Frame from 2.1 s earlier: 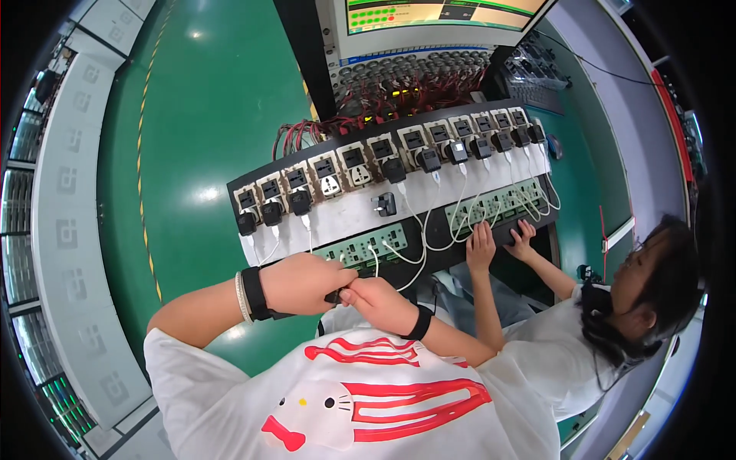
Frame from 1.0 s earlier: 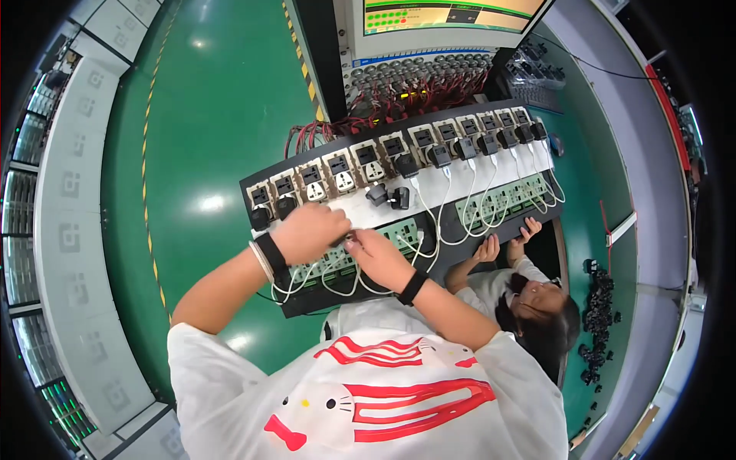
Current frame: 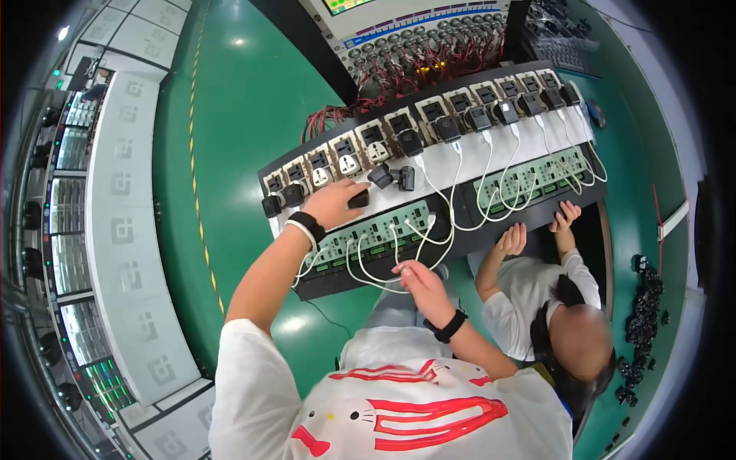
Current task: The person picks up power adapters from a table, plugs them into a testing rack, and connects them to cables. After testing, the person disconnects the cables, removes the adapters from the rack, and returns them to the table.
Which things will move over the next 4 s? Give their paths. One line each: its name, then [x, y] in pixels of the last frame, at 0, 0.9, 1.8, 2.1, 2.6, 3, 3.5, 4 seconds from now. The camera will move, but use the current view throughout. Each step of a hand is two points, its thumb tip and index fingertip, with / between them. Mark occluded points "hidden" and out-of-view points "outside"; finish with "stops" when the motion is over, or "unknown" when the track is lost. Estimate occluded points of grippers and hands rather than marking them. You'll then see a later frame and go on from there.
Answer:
black power adapter: [294, 194] [344, 290] [266, 211] [252, 212] [252, 212] [252, 212] [252, 212] hidden
black power adapter: [273, 205] [273, 205] [273, 205] [273, 205] [274, 228] [266, 261] [265, 276] [259, 192]
white USB cable: [368, 274] [358, 250] hidden hidden hidden hidden hidden hidden
white USB cable: [279, 228] [279, 228] [279, 228] [279, 228] [281, 278] [294, 258] [287, 269] [290, 291]
left hand: [350, 206]/[361, 189] [341, 293]/[340, 277] [312, 213]/[325, 204] [298, 195]/[311, 192] [274, 228]/[280, 222] [263, 264]/[269, 254] [264, 277]/[271, 269] [262, 204]/[266, 190]
right hand: [408, 270]/[398, 272] [348, 286]/[348, 279] [347, 255]/[347, 246] [360, 287]/[380, 269] [282, 250]/[292, 240] [270, 265]/[278, 268] [272, 280]/[280, 283] [330, 284]/[327, 285]

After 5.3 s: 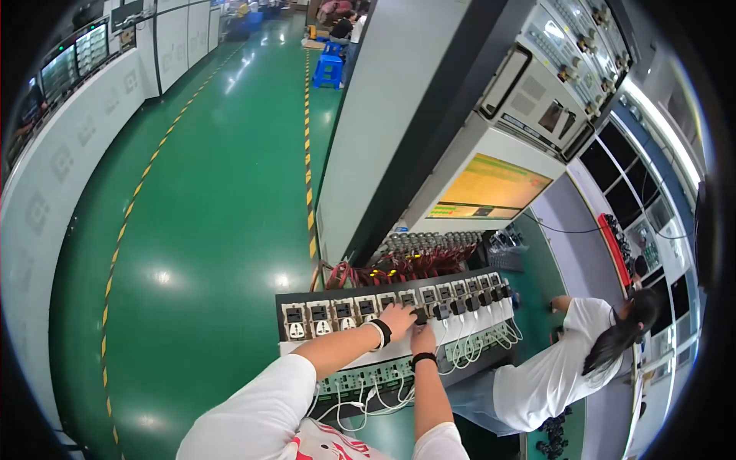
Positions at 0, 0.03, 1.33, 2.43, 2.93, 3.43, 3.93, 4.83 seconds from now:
black power adapter: [420, 315] [419, 315] [364, 332] [364, 332] [364, 332] [364, 332] [364, 332] hidden
black power adapter: [440, 310] [440, 310] [322, 405] hidden [307, 390] [306, 332] [315, 332] [304, 338]
left hand: [402, 330]/[411, 319] [399, 330]/[410, 318] [316, 404]/[319, 396] [308, 334]/[319, 330] [308, 398]/[306, 376] [267, 360]/[262, 334] [236, 368]/[235, 358] [310, 387]/[312, 383]
right hand: [413, 326]/[421, 329] [414, 326]/[421, 330] [326, 402]/[330, 399] [398, 380]/[396, 385] [303, 394]/[304, 368] [304, 345]/[314, 335] [305, 339]/[319, 339] [357, 339]/[369, 327]

